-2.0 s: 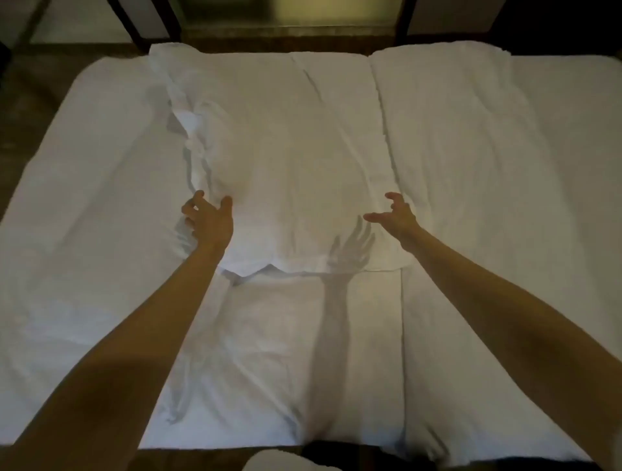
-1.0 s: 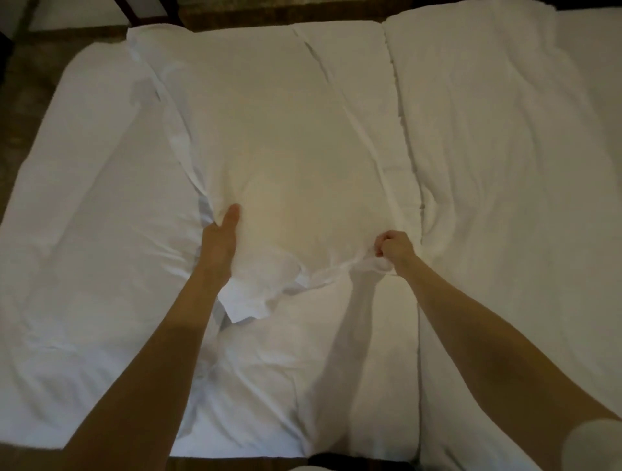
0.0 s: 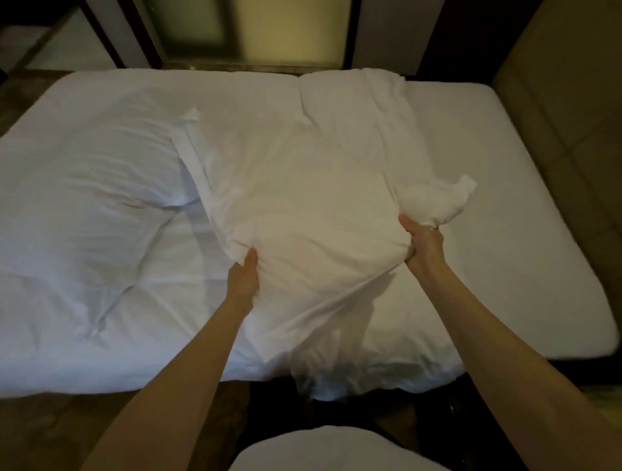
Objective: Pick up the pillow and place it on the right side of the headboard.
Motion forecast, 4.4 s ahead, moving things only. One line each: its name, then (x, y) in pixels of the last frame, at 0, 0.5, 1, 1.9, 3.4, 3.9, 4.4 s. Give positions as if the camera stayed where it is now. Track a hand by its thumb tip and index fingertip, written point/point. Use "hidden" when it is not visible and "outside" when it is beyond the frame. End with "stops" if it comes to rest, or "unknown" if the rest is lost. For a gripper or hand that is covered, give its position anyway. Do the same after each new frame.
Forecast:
white pillow: (309, 223) (320, 243) (310, 245) (344, 215) (532, 130) (526, 154) (514, 156)
left hand: (252, 247)/(251, 258) (267, 292)/(269, 296) (250, 222)/(241, 238) (285, 138)/(289, 151) (481, 64)/(468, 69) (478, 74)/(476, 80) (481, 72)/(482, 76)
right hand: (395, 219)/(407, 216) (416, 282)/(415, 291) (352, 195)/(379, 196) (406, 130)/(413, 131) (618, 38)/outside (593, 67)/(593, 63) (608, 87)/(605, 80)

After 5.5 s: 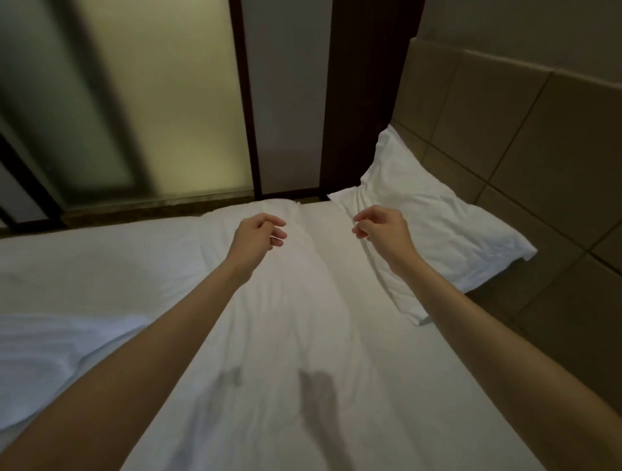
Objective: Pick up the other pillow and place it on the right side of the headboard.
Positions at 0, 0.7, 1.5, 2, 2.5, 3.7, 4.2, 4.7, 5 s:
white pillow: (44, 359) (44, 359) (44, 359) (44, 359) outside outside (177, 428) (305, 361) (361, 348)
left hand: (266, 222)/(284, 224) (125, 390)/(142, 392) outside outside outside outside outside (191, 336)/(180, 367) (269, 320)/(279, 338)
right hand: (366, 227)/(355, 223) (249, 363)/(233, 366) outside outside outside (11, 414)/outside (233, 363)/(215, 400) (381, 305)/(370, 322) (445, 280)/(438, 300)

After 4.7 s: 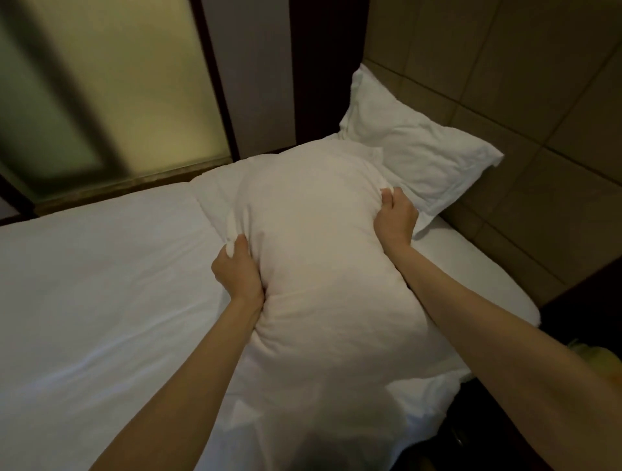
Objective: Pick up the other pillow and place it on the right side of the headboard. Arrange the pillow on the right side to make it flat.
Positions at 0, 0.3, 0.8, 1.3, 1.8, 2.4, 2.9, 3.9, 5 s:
white pillow: (413, 146) (413, 146) (413, 146) (413, 146) (413, 146) (413, 146) (413, 146) (404, 113) (394, 148)
white pillow: (326, 272) (369, 256) (477, 248) (501, 267) (500, 275) stops
left hand: (244, 239)/(244, 259) (301, 223)/(314, 232) (423, 255)/(436, 266) (486, 257)/(481, 253) (431, 222)/(438, 223) (407, 186)/(407, 186) (374, 182)/(366, 185) (374, 151)/(374, 154) (348, 148)/(341, 153)
right hand: (391, 191)/(384, 206) (437, 164)/(434, 180) (557, 147)/(558, 163) (596, 241)/(589, 241) (528, 204)/(523, 198) (489, 178)/(495, 165) (433, 159)/(440, 140) (423, 80)/(420, 76) (393, 124)/(401, 107)

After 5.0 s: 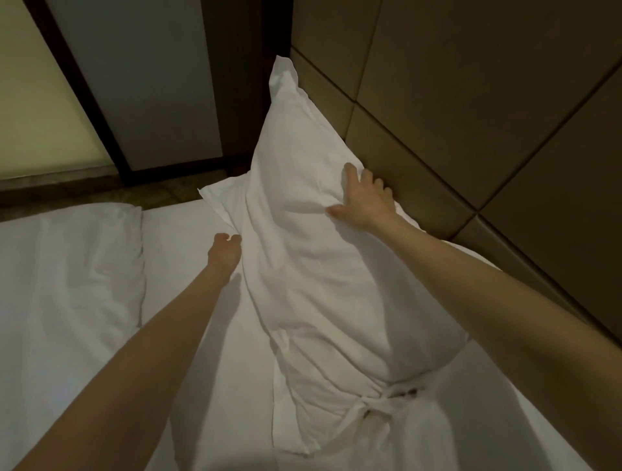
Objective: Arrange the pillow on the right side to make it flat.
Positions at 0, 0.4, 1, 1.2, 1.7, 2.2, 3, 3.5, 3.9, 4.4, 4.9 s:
white pillow: (326, 257) (321, 256) (327, 203) (325, 225) (327, 236) (333, 249) stops
white pillow: (466, 422) (466, 422) (466, 422) (466, 422) (466, 422) (466, 422) outside outside outside outside outside
left hand: (236, 236)/(228, 237) (269, 248)/(256, 264) (263, 215)/(261, 214) (268, 237)/(264, 239) (292, 295)/(298, 302) (317, 332)/(324, 324) outside/(432, 456) (476, 469)/(433, 417) outside/(375, 455) (290, 433)/(297, 419) (362, 399)/(351, 393)
right hand: (328, 209)/(349, 170) (323, 200)/(331, 176) (343, 126)/(337, 125) (338, 139)/(338, 120) (377, 189)/(375, 177) (453, 296)/(452, 257) outside outside outside (451, 422)/(435, 399) (448, 412)/(468, 438)

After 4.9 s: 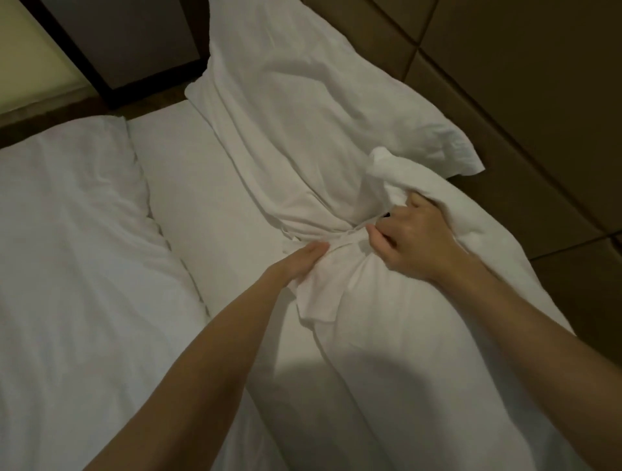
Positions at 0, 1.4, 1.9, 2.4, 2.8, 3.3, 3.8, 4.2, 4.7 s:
white pillow: (437, 359) (456, 398) outside (488, 450) outside outside outside (469, 398) (465, 385)
left hand: (329, 242)/(326, 244) (257, 254)/(279, 247) (157, 403)/(196, 409) (350, 435)/(339, 374) (423, 420)/(396, 365) (420, 414)/(412, 370) (271, 421)/(289, 389) (201, 356)/(216, 331) (217, 325)/(230, 305)
right hand: (374, 221)/(391, 240) (401, 240)/(393, 215) (462, 444)/(446, 395) outside/(599, 421) (615, 462)/(608, 446) outside (477, 408)/(459, 357) (357, 314)/(350, 283) (413, 233)/(412, 194)

